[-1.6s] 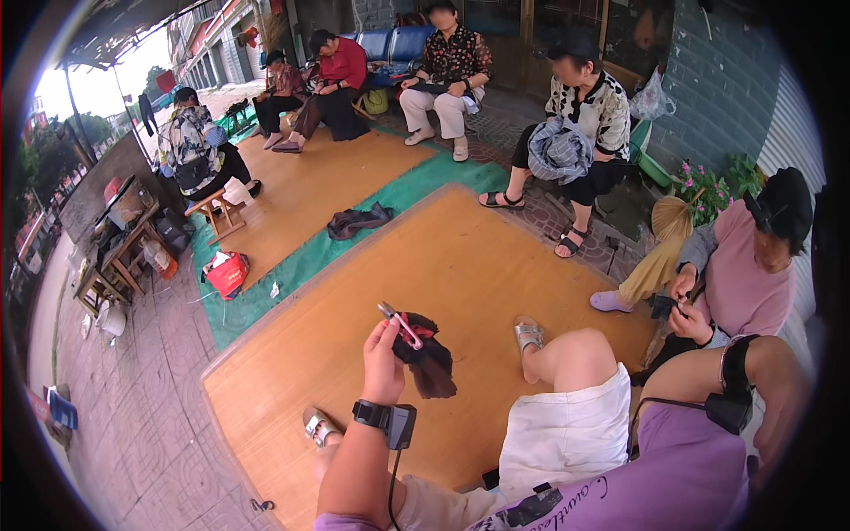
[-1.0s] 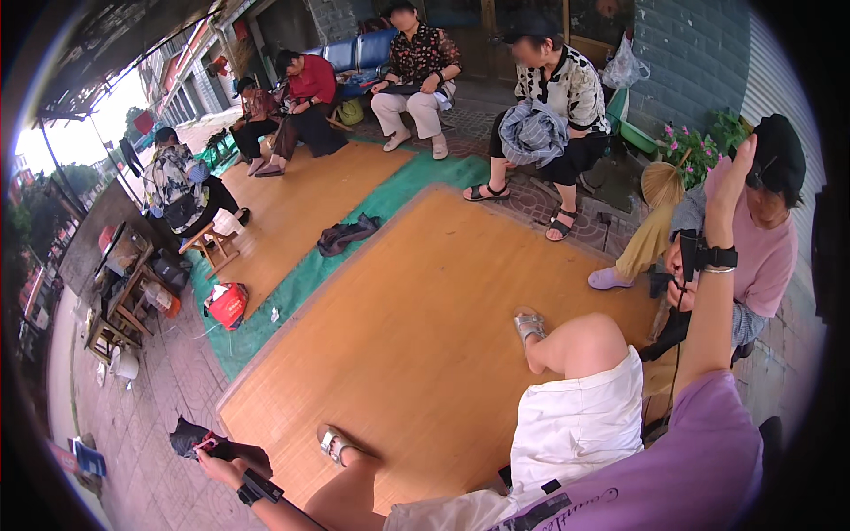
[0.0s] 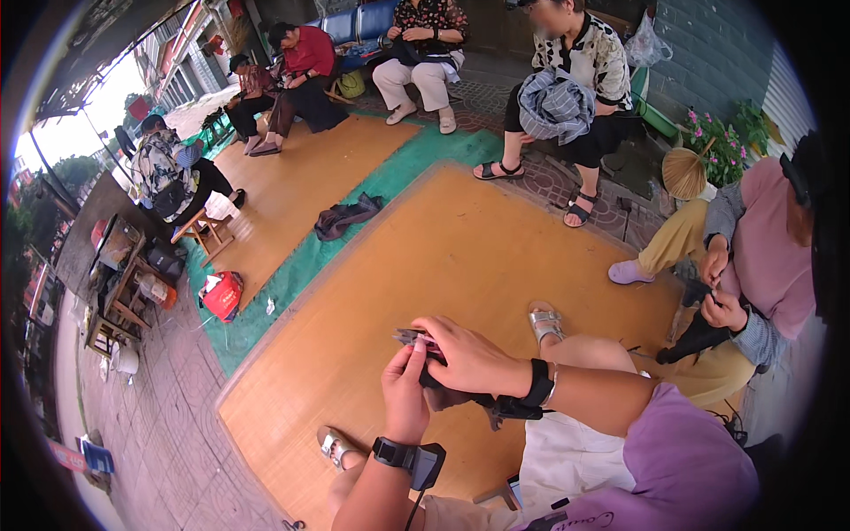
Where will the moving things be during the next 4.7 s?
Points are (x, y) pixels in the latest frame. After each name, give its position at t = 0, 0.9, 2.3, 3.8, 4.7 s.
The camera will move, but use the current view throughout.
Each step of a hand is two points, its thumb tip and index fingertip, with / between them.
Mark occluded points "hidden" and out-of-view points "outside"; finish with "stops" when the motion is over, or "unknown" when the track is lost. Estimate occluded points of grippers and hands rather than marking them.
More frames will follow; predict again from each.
dark plaid fabric scrap: (445, 388) (413, 363) (423, 365) stops
red-handled thread snips: (417, 339) (446, 363) (446, 334) (448, 353) (451, 348)
left hand: (417, 343)/(428, 339) (402, 363)/(383, 333) (395, 360)/(397, 354) (405, 352)/(414, 351) (410, 352)/(407, 362)
right hand: (430, 357)/(421, 323) (442, 376)/(439, 363) (434, 343)/(433, 348) (446, 363)/(446, 371) (449, 355)/(450, 362)

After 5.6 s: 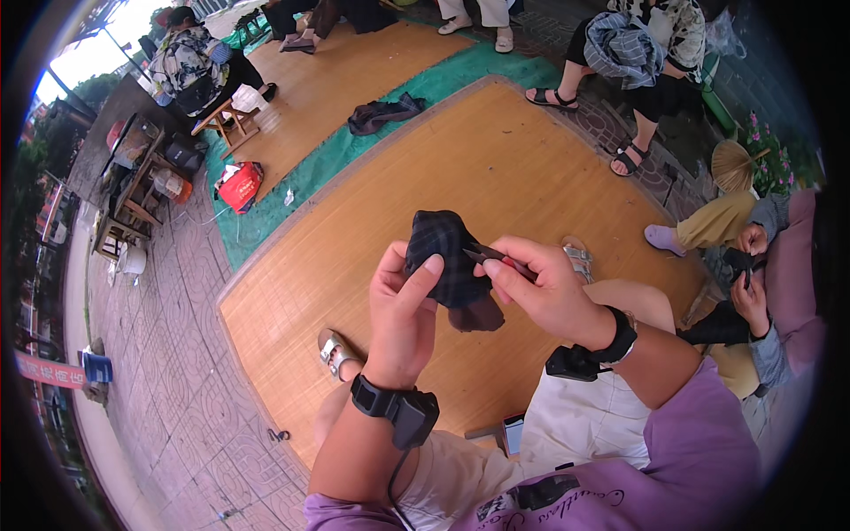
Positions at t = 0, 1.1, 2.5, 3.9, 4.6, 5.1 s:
dark plaid fabric scrap: (449, 265) (469, 279) (457, 272) (468, 283) stops
red-handled thread snips: (499, 260) (500, 254) (491, 258) (495, 263) (543, 189) (488, 262)
left hand: (435, 256)/(427, 250) (457, 259)/(451, 252) (450, 268)/(441, 253) (449, 265)/(444, 254) (446, 256)/(445, 248) (448, 260)/(453, 251)
right hand: (489, 267)/(482, 278) (497, 262)/(492, 274) (489, 271)/(488, 287) (487, 267)/(485, 282) (539, 204)/(532, 231) (486, 274)/(490, 292)

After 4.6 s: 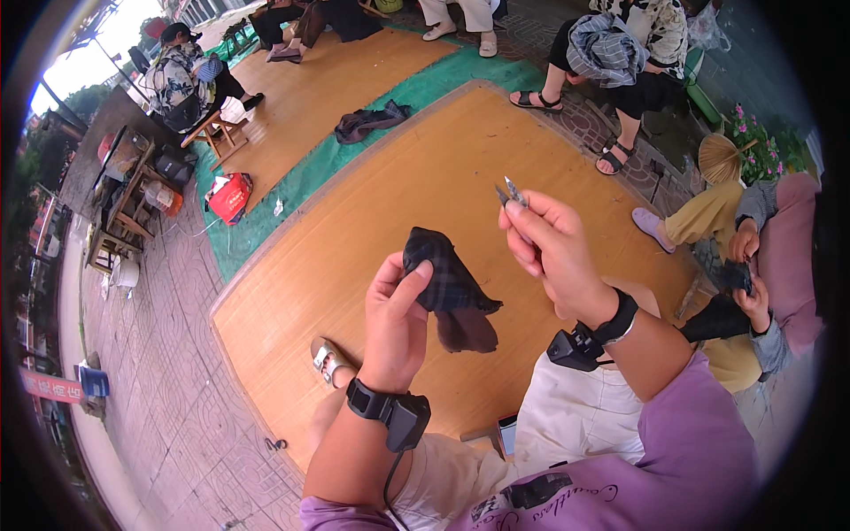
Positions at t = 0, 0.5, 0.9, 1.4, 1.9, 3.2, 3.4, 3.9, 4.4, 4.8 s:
dark plaid fabric scrap: (448, 285) (445, 288) (442, 289) (450, 292) (449, 287) (477, 266) (467, 261) (451, 293) (436, 283) (441, 290)
red-handled thread snips: (514, 199) (465, 272) (468, 268) (471, 263) (474, 253) (521, 210) (514, 214) (504, 211) (469, 264) (472, 258)
left hand: (424, 268)/(423, 260) (426, 271)/(431, 263) (423, 272)/(430, 262) (428, 270)/(436, 264) (429, 267)/(437, 261) (438, 275)/(431, 269) (434, 276)/(431, 275) (416, 267)/(423, 268) (405, 264)/(411, 266) (415, 267)/(420, 269)
right hand: (511, 214)/(505, 240) (463, 283)/(468, 300) unknown

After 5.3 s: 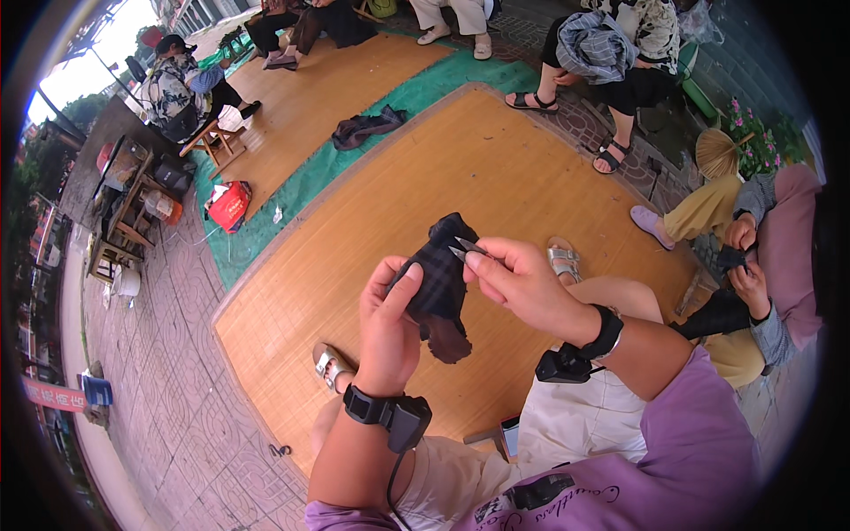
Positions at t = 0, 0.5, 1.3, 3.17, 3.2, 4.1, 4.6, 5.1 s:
dark plaid fabric scrap: (440, 284) (451, 276) (448, 268) (452, 298) (453, 301) (455, 329) (474, 304) (465, 310)
red-handled thread snips: (474, 252) (485, 227) (493, 226) (490, 232) (487, 233) (459, 274) (489, 252) (477, 251)
left hand: (413, 265)/(417, 268) (421, 264)/(422, 266) (421, 264)/(419, 274) (405, 270)/(406, 270) (406, 271)/(406, 271) (441, 298)/(428, 307) (451, 304)/(435, 311) (448, 290)/(436, 304)
right hand: (470, 257)/(472, 281) (487, 230)/(480, 256) (498, 202)/(487, 238) (465, 252)/(463, 251) (466, 252)/(466, 253) (450, 282)/(472, 287) (471, 265)/(484, 270) (460, 270)/(454, 264)

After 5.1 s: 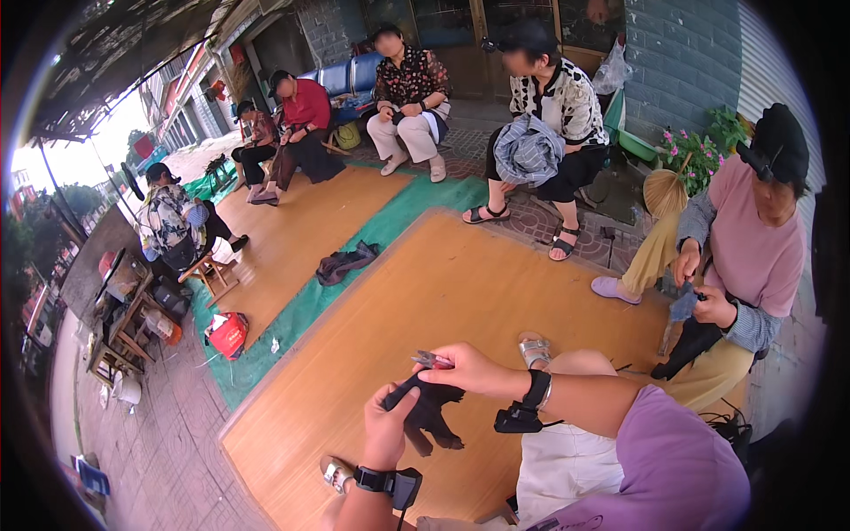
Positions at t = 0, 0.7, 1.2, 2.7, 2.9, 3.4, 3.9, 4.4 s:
dark plaid fabric scrap: (430, 404) (426, 408) (424, 406) (409, 387) (408, 388) (409, 387) (414, 393) (412, 394)
red-handled thread snips: (432, 360) (435, 361) (440, 355) (425, 365) (424, 365) (422, 371) stops
left hand: (414, 391)/(407, 402) (417, 389)/(414, 383) (411, 383)/(413, 384) (389, 374)/(393, 379) (389, 375)/(393, 380) (390, 374)/(392, 382) (399, 375)/(402, 381) (401, 374)/(404, 381)
right hand: (420, 375)/(417, 372) (428, 378)/(430, 377) (429, 369)/(428, 364) (426, 375)/(427, 385) (424, 373)/(425, 384) (421, 381)/(424, 390) (422, 388)/(435, 393) (423, 386)/(433, 393)

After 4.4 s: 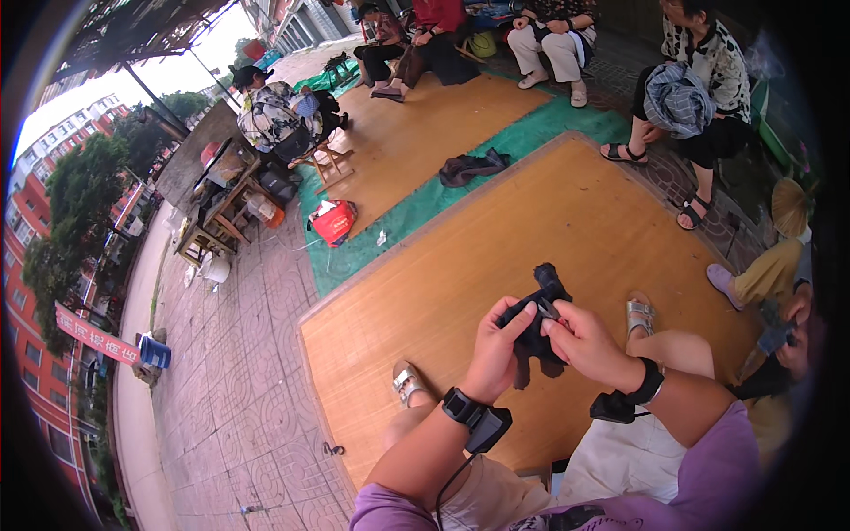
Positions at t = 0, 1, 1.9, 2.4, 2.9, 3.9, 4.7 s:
dark plaid fabric scrap: (534, 329) (283, 385) (239, 492) (258, 505) (266, 474) (287, 407) (297, 407)
red-handled thread snips: (550, 311) (655, 222) (742, 192) (743, 201) (740, 198) (709, 238) (659, 253)
left hand: (529, 304)/(529, 312) (223, 381)/(230, 372) (188, 481)/(187, 472) (187, 458)/(189, 448) (184, 446)/(188, 437) (203, 412)/(212, 403) (262, 376)/(270, 372)
right hand: (547, 324)/(554, 334) (655, 230)/(644, 223) (742, 205)/(735, 188) (748, 210)/(743, 199) (744, 211)/(741, 204) (709, 249)/(703, 239) (662, 264)/(652, 256)

